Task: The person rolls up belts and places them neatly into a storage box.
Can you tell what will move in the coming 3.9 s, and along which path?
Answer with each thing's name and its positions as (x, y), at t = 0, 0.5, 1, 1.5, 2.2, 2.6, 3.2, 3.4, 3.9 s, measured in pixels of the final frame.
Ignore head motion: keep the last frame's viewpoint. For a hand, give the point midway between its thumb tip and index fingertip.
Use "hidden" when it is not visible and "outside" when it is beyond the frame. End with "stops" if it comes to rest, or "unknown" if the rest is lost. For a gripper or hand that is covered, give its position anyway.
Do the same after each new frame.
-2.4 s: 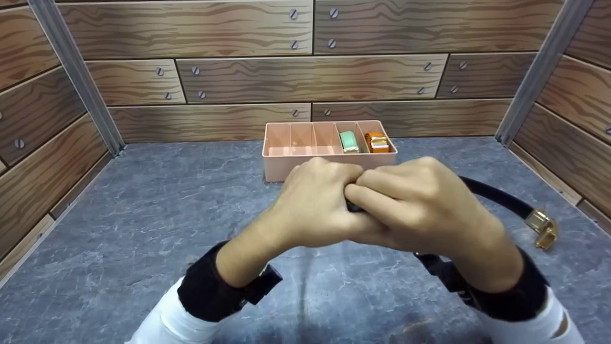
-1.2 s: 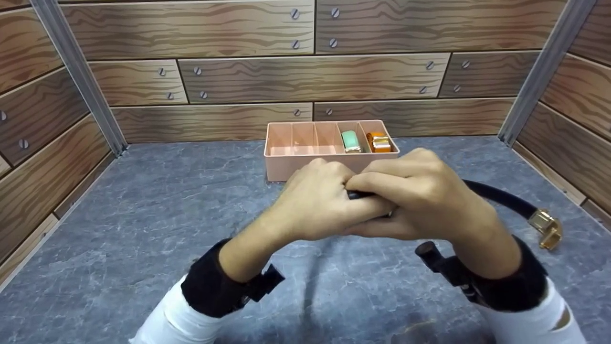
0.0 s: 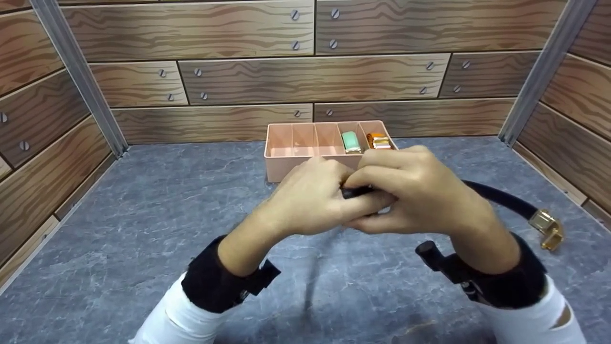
black belt with gold buckle: (357, 192) (359, 186) (354, 182) (356, 194) (351, 183) (351, 184) (357, 189) (349, 181) (351, 198)
left hand: (376, 207) (378, 198) (386, 197) (373, 212) (380, 202) (372, 207) (373, 211) (381, 198) (365, 215)

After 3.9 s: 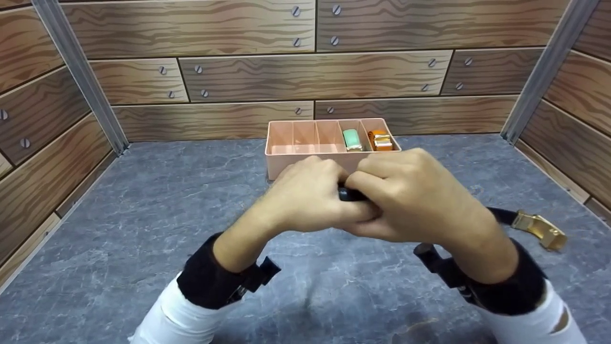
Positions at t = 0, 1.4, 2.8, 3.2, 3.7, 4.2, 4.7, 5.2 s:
black belt with gold buckle: (352, 195) (356, 193) (378, 194) (378, 163) (372, 180) (369, 159) (368, 171) (374, 174)
left hand: (366, 212) (380, 213) (375, 208) (383, 180) (377, 189) (369, 166) (364, 174) (367, 180)
right hand: (356, 208) (360, 211) (382, 207) (394, 171) (376, 184) (383, 161) (371, 176) (371, 180)

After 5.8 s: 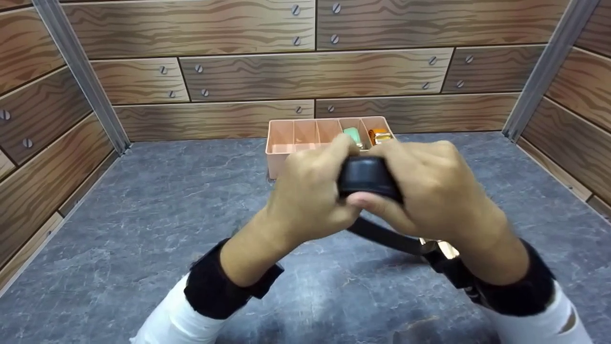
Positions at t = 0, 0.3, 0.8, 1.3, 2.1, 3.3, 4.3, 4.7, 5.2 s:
black belt with gold buckle: (367, 178) (372, 167) (372, 180) (370, 174) (374, 166) (363, 167) (364, 166) (365, 170) (368, 159)
left hand: (367, 179) (367, 173) (364, 179) (370, 170) (374, 166) (357, 172) (362, 173) (360, 177) (367, 165)
right hand: (370, 182) (376, 177) (368, 188) (374, 178) (378, 172) (364, 168) (369, 170) (364, 178) (377, 163)

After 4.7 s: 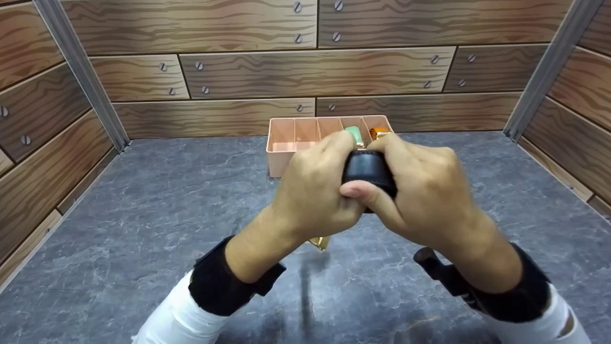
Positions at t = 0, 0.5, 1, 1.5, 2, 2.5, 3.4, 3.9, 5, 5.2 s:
black belt with gold buckle: (368, 170) (372, 159) (368, 166) (371, 162) (372, 167) (376, 168) (391, 149) (390, 150) (319, 121) (329, 101)
left hand: (363, 177) (371, 165) (364, 169) (372, 165) (369, 167) (370, 168) (387, 165) (396, 169) (339, 117) (332, 104)
right hand: (368, 178) (381, 163) (371, 172) (382, 164) (372, 171) (377, 164) (428, 122) (421, 111) (330, 118) (329, 101)

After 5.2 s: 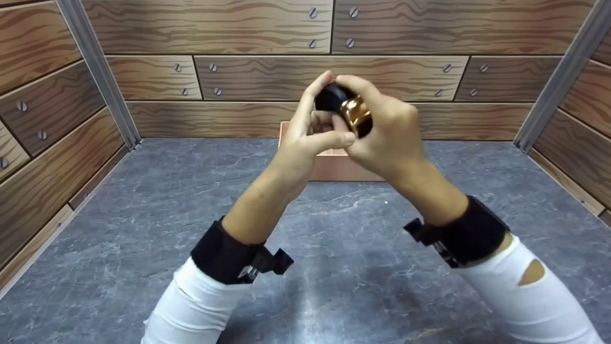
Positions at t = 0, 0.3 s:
left hand: (349, 111) (333, 103)

